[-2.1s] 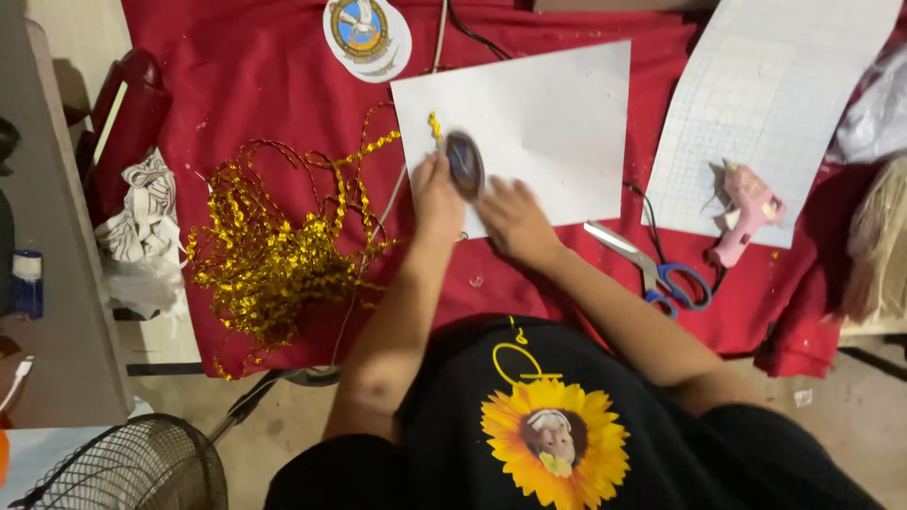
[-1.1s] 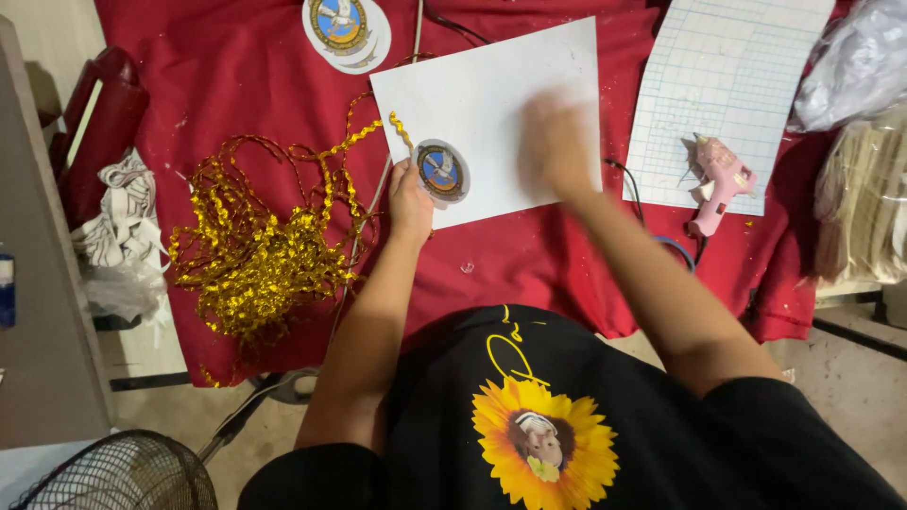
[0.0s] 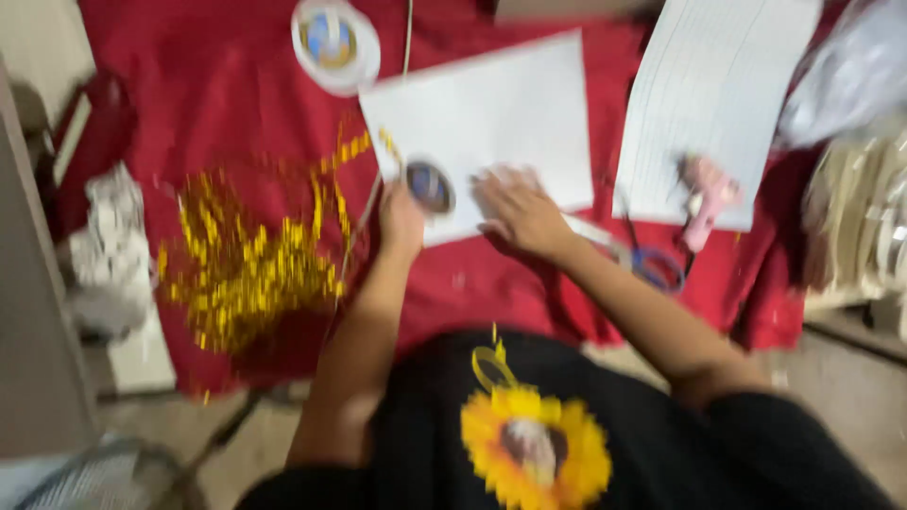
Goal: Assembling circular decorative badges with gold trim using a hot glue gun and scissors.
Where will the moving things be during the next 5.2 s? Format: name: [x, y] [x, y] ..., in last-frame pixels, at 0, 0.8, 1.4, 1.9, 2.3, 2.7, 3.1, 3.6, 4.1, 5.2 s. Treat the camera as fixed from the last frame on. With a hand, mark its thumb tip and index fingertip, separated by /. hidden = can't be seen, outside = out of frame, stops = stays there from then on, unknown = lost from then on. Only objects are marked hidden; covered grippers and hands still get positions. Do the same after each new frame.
white paper sheet: [479, 135] [465, 162] [484, 151] [482, 150] [480, 155] [492, 164] stops
round blue and gold eagle badge: [429, 187] [429, 191] [427, 195] [429, 194] [437, 199] [464, 193] [475, 198] [468, 192] stops
wavy gold trim strand: [390, 146] [392, 151] [394, 154] [394, 153] [399, 157] [407, 151] [421, 173] [427, 154] [500, 126] [575, 226]
left hand: [402, 182]/[407, 174] [403, 188]/[407, 180] [402, 189]/[407, 181] [403, 188]/[410, 183] [413, 190]/[418, 185] [442, 173]/[437, 164] [409, 161]/[408, 158] [425, 145]/[426, 147] [484, 143]/[488, 135] [576, 235]/[574, 223]
right hand: [492, 222]/[490, 181] [526, 211]/[521, 178] [478, 236]/[460, 204] [569, 158]/[569, 120] [559, 110]/[570, 83] [495, 189]/[493, 191] [505, 193]/[505, 213] [570, 191]/[556, 166] [669, 123]/[651, 145] [608, 205]/[576, 187]

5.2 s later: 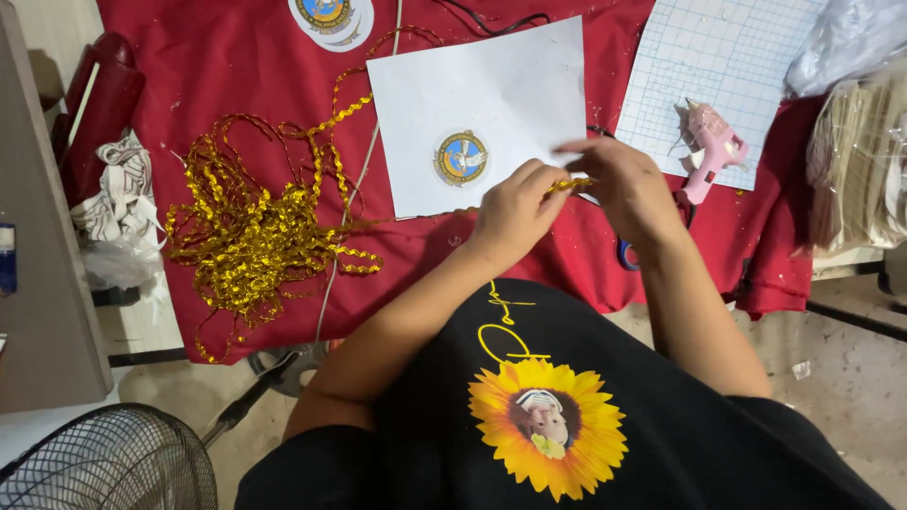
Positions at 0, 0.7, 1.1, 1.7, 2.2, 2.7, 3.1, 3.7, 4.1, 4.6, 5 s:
white paper sheet: [482, 120] [482, 120] [482, 120] [482, 120] [482, 120] [482, 120] [484, 115] [487, 121] [501, 121] stops
wavy gold trim strand: [567, 184] [555, 159] [504, 125] [373, 150] [413, 123] [420, 123] [437, 114] [441, 124] stops
left hand: [567, 191]/[564, 179] [531, 182]/[533, 170] [394, 174]/[400, 159] [373, 152]/[373, 142] [355, 145]/[359, 143] [349, 130]/[353, 134] [448, 198]/[429, 162] [432, 208]/[430, 194] [468, 225]/[460, 215] [464, 175]/[461, 170] [498, 194]/[472, 159]
right hand: [599, 159]/[567, 144] [582, 153]/[576, 155] [594, 89]/[602, 83] [386, 151]/[379, 124] [473, 102]/[474, 103] [491, 106]/[492, 116] [485, 113]/[485, 124] [496, 121]/[495, 132] [493, 128]/[492, 136] [498, 127]/[494, 132] [501, 131]/[493, 132]

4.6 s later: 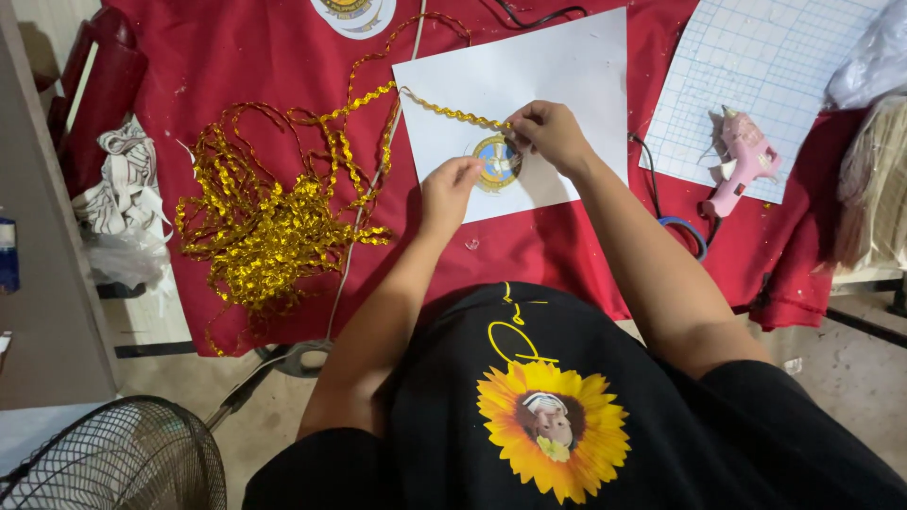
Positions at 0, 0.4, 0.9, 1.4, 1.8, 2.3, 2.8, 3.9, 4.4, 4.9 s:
wavy gold trim strand: [456, 115] [456, 114] [452, 121] [438, 120] [439, 121] [444, 104] [457, 107] [449, 113] stops
left hand: [478, 170]/[475, 165] [513, 192]/[488, 155] [492, 201]/[498, 176] [507, 150]/[506, 128] [492, 149]/[493, 146] [487, 138]/[479, 134] [490, 138]/[479, 134] [481, 145]/[473, 140] stops
right hand: [516, 121]/[510, 125] [518, 126]/[510, 125] [515, 133]/[512, 132] [518, 135]/[511, 133] [537, 133]/[533, 129] [752, 193]/[746, 192] [775, 191]/[769, 192] [780, 205]/[764, 208] [766, 196]/[761, 190] [732, 182]/[751, 162]

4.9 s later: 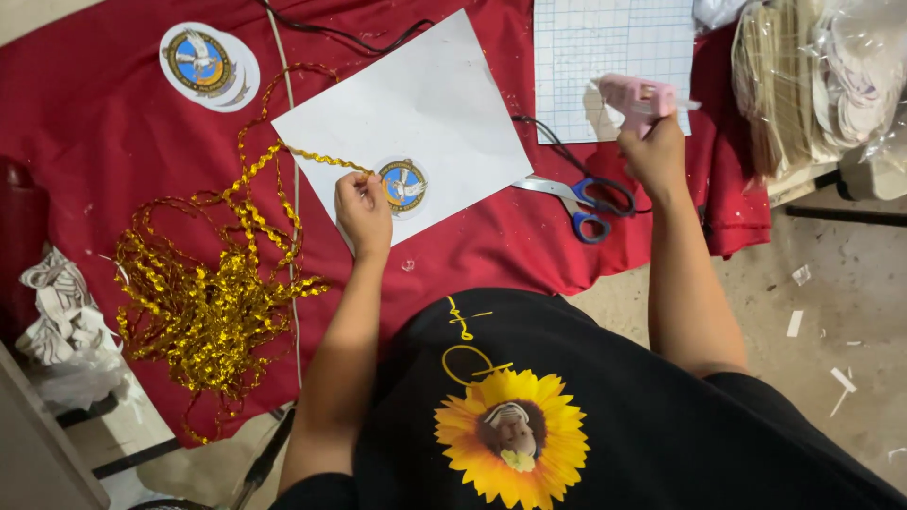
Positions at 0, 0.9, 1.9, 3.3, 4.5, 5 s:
pink hot glue gun: [638, 102] [447, 134] [460, 127] [444, 135] [441, 136] [436, 137]
left hand: [375, 177]/[363, 176] [378, 182]/[370, 179] [359, 191]/[352, 184] [373, 187]/[368, 182] stops
right hand: [626, 130]/[639, 105] [445, 147]/[448, 153] [459, 135]/[448, 147] [439, 148]/[442, 148] [437, 149]/[440, 149] [432, 151]/[434, 150]

